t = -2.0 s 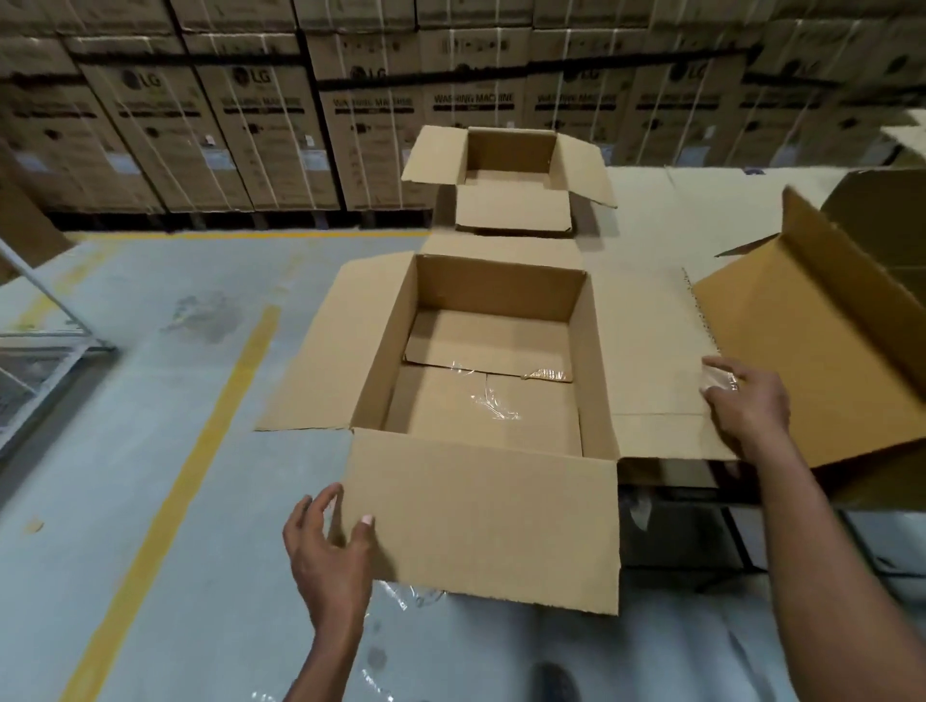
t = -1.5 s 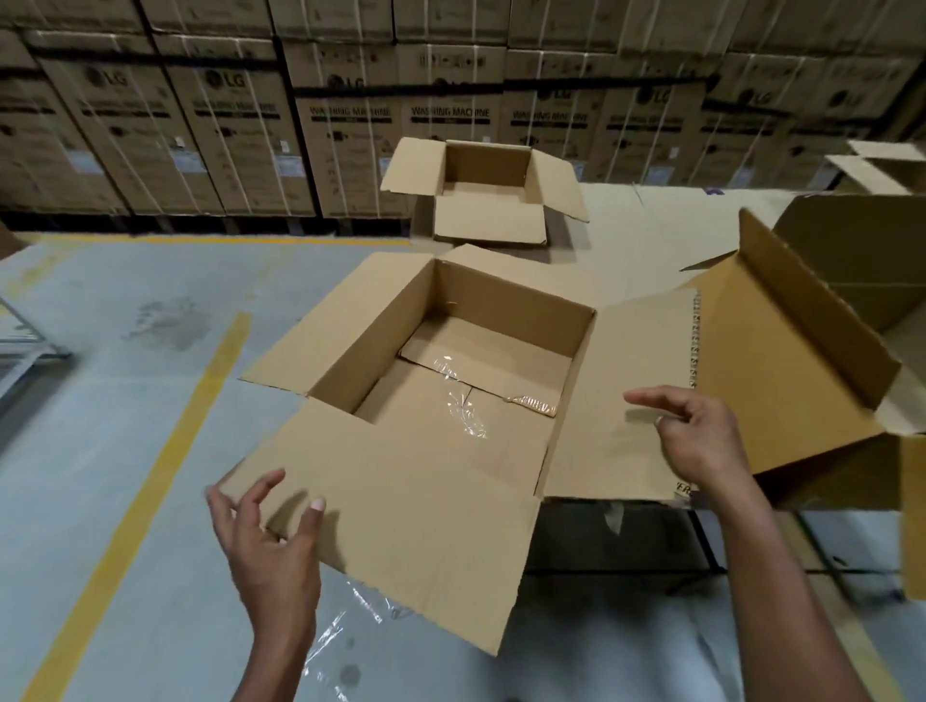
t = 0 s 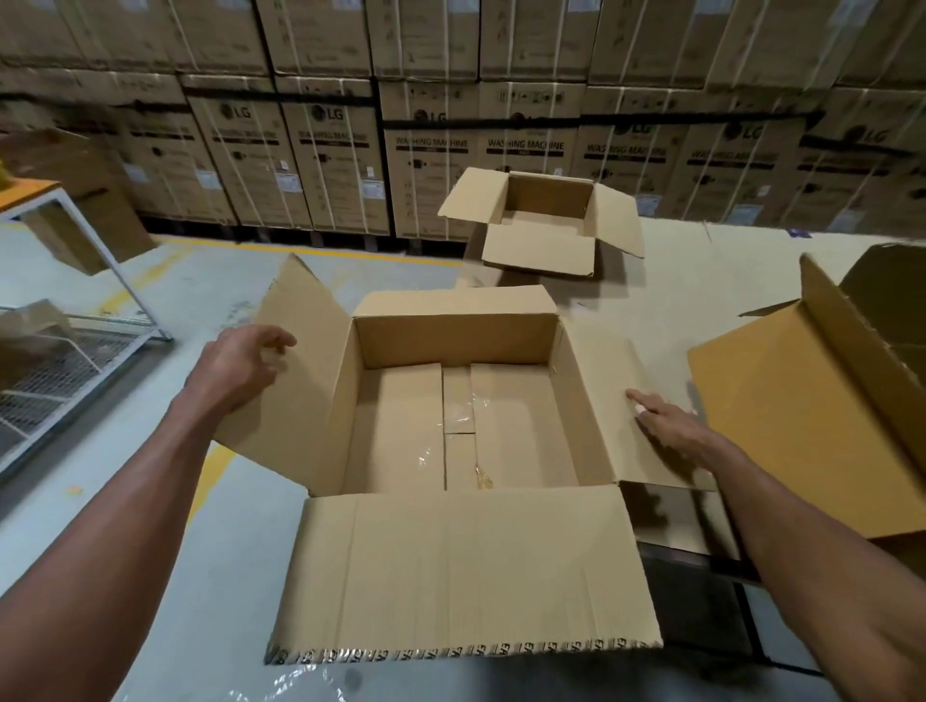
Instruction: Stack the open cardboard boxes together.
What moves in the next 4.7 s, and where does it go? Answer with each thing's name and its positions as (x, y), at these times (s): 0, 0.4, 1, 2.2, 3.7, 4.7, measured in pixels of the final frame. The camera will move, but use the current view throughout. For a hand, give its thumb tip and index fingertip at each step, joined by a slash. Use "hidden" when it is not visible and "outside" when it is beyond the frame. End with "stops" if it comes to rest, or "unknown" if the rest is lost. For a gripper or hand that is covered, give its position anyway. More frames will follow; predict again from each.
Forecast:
wide cardboard box with printed tape on flap edge: (463, 427) (464, 421) (459, 430) (506, 305) outside outside
left hand: (266, 378)/(292, 342) (271, 366)/(304, 344) (292, 352)/(324, 347) (223, 132)/(279, 105) outside outside
right hand: (641, 407)/(628, 391) (677, 399)/(654, 364) (637, 379)/(603, 346) (902, 309)/(898, 222) unknown

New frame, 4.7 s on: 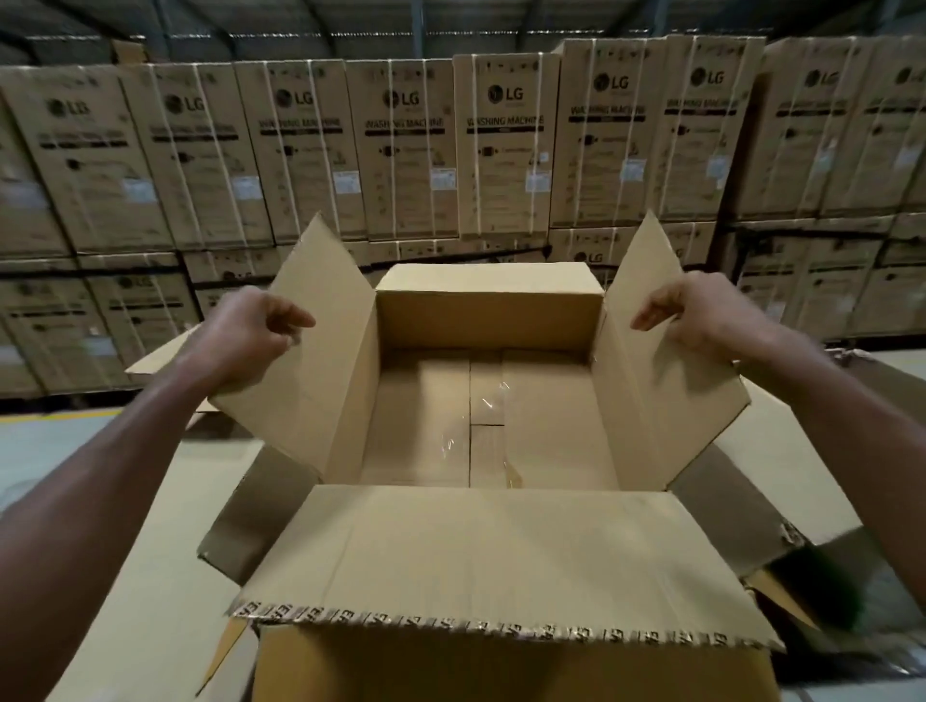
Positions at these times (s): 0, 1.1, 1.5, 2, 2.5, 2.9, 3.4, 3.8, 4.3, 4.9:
wide cardboard box with printed tape on flap edge: (489, 412) (472, 489) stops
left hand: (291, 339)/(311, 316) (297, 485)/(318, 457) (297, 497)/(321, 469) (298, 498)/(308, 477) (319, 481)/(315, 473) (340, 448)/(337, 419) (237, 519)/(238, 484) outside outside outside
right hand: (670, 332)/(633, 319) (638, 462)/(616, 452) (656, 470)/(625, 466) (658, 496)/(647, 487) (661, 483)/(649, 474) (602, 440)/(589, 424) (454, 488)/(438, 471) (94, 668)/(68, 660) outside outside

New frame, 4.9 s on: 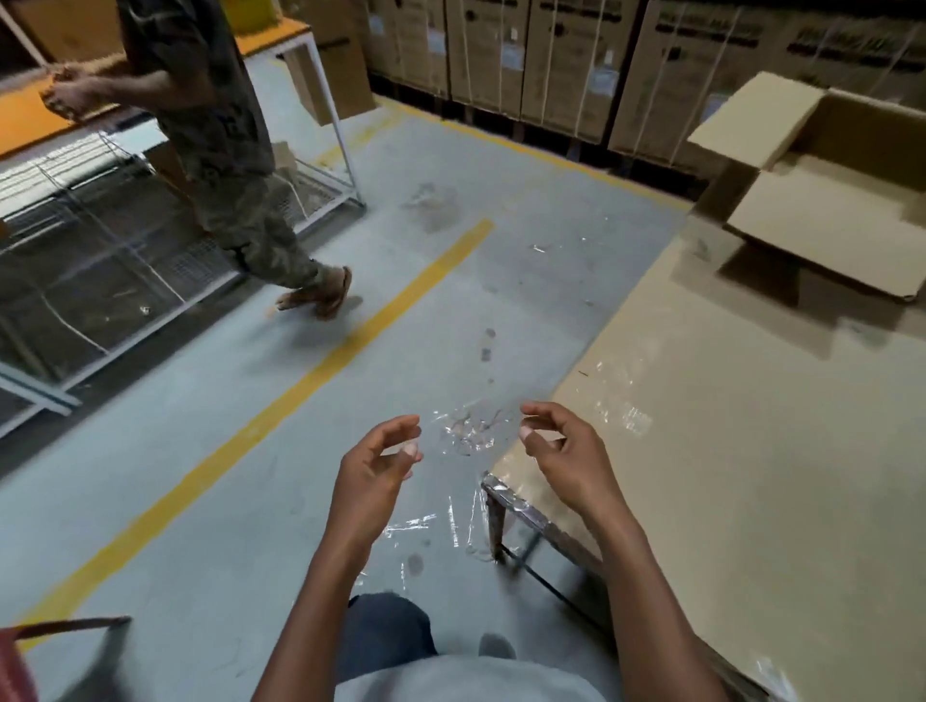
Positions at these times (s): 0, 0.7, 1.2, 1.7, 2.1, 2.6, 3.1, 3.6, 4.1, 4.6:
left hand: (413, 448)/(417, 423) (469, 229)/(483, 213) (572, 109)/(582, 104) (683, 65)/(691, 62) (783, 36)/(790, 36) (866, 66)/(867, 69) (892, 74)/(901, 81) (922, 37)/outside (915, 55)/(911, 70) (921, 51)/(925, 63)
right hand: (524, 431)/(521, 409) (539, 283)/(546, 268) (635, 149)/(643, 136) (730, 113)/(741, 101) (762, 124)/(780, 121) (799, 123)/(811, 118) (785, 105)/(794, 101) (813, 132)/(819, 134) (815, 195)/(827, 209) (866, 129)/(898, 123)

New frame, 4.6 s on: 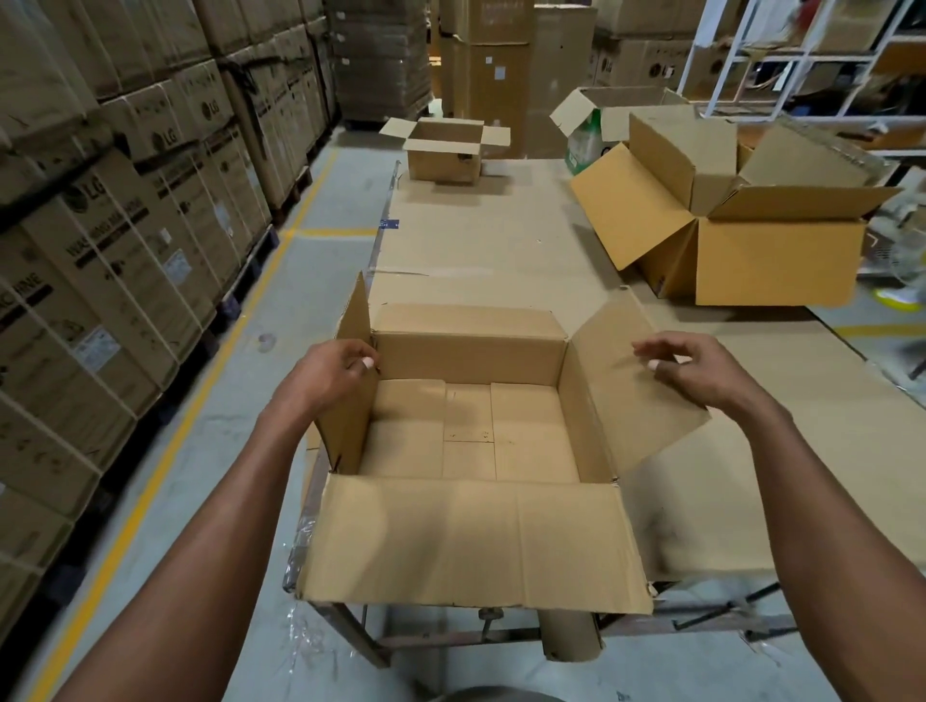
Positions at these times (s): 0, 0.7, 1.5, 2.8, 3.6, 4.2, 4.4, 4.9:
shallow plain cardboard box: (470, 427) (476, 425) (701, 544) outside outside outside outside outside
left hand: (367, 359)/(375, 358) (331, 383)/(356, 343) (599, 433)/(650, 399) outside outside outside outside outside
right hand: (655, 366)/(636, 345) (631, 393)/(592, 359) outside outside outside outside outside outside

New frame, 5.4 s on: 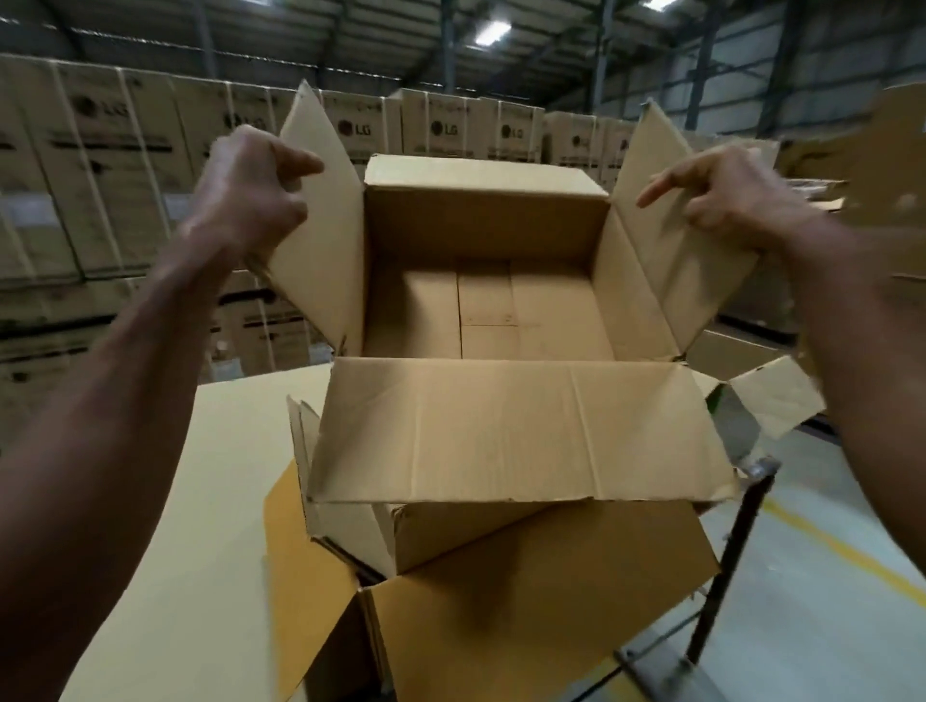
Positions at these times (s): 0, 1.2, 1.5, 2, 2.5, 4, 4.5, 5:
shallow plain cardboard box: (492, 304) (476, 429) (468, 447) (465, 469) (467, 471) (507, 442) stops
left hand: (306, 200)/(312, 147) (358, 415)/(362, 388) (358, 449)/(362, 424) (357, 486)/(361, 459) (354, 484)/(361, 456) (597, 373)/(611, 359) (818, 454)/(824, 446) (776, 419)/(778, 405)
right hand: (682, 207)/(642, 190) (586, 352)/(560, 352) (582, 386)/(559, 387) (578, 409)/(555, 408) (589, 410)/(565, 410) (723, 425)/(713, 412) (863, 501)/(853, 488) (845, 430)/(838, 422)

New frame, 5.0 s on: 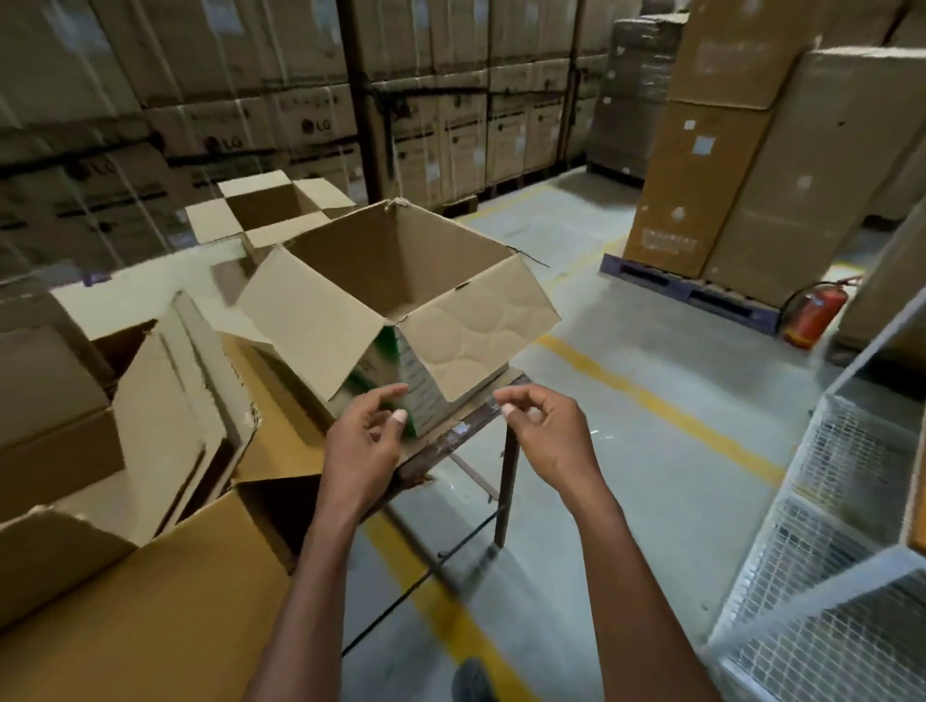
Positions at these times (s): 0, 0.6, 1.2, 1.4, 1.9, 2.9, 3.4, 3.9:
deep cardboard box with green print: (398, 297) (398, 297) (398, 297) (404, 294) (417, 281) (408, 284) (381, 304) (383, 304)
left hand: (400, 409)/(409, 381) (398, 317)/(395, 304) (432, 327)/(402, 310) (472, 343)/(426, 345) (480, 299)/(465, 281) (291, 271)/(295, 255) (287, 271)/(286, 254) (318, 248)/(317, 240)
right hand: (507, 405)/(495, 395) (468, 250)/(457, 246) (466, 224)/(451, 216) (480, 223)/(464, 223) (510, 217)/(497, 203) (504, 148)/(503, 161) (456, 209)/(443, 217) (454, 195)/(440, 193)

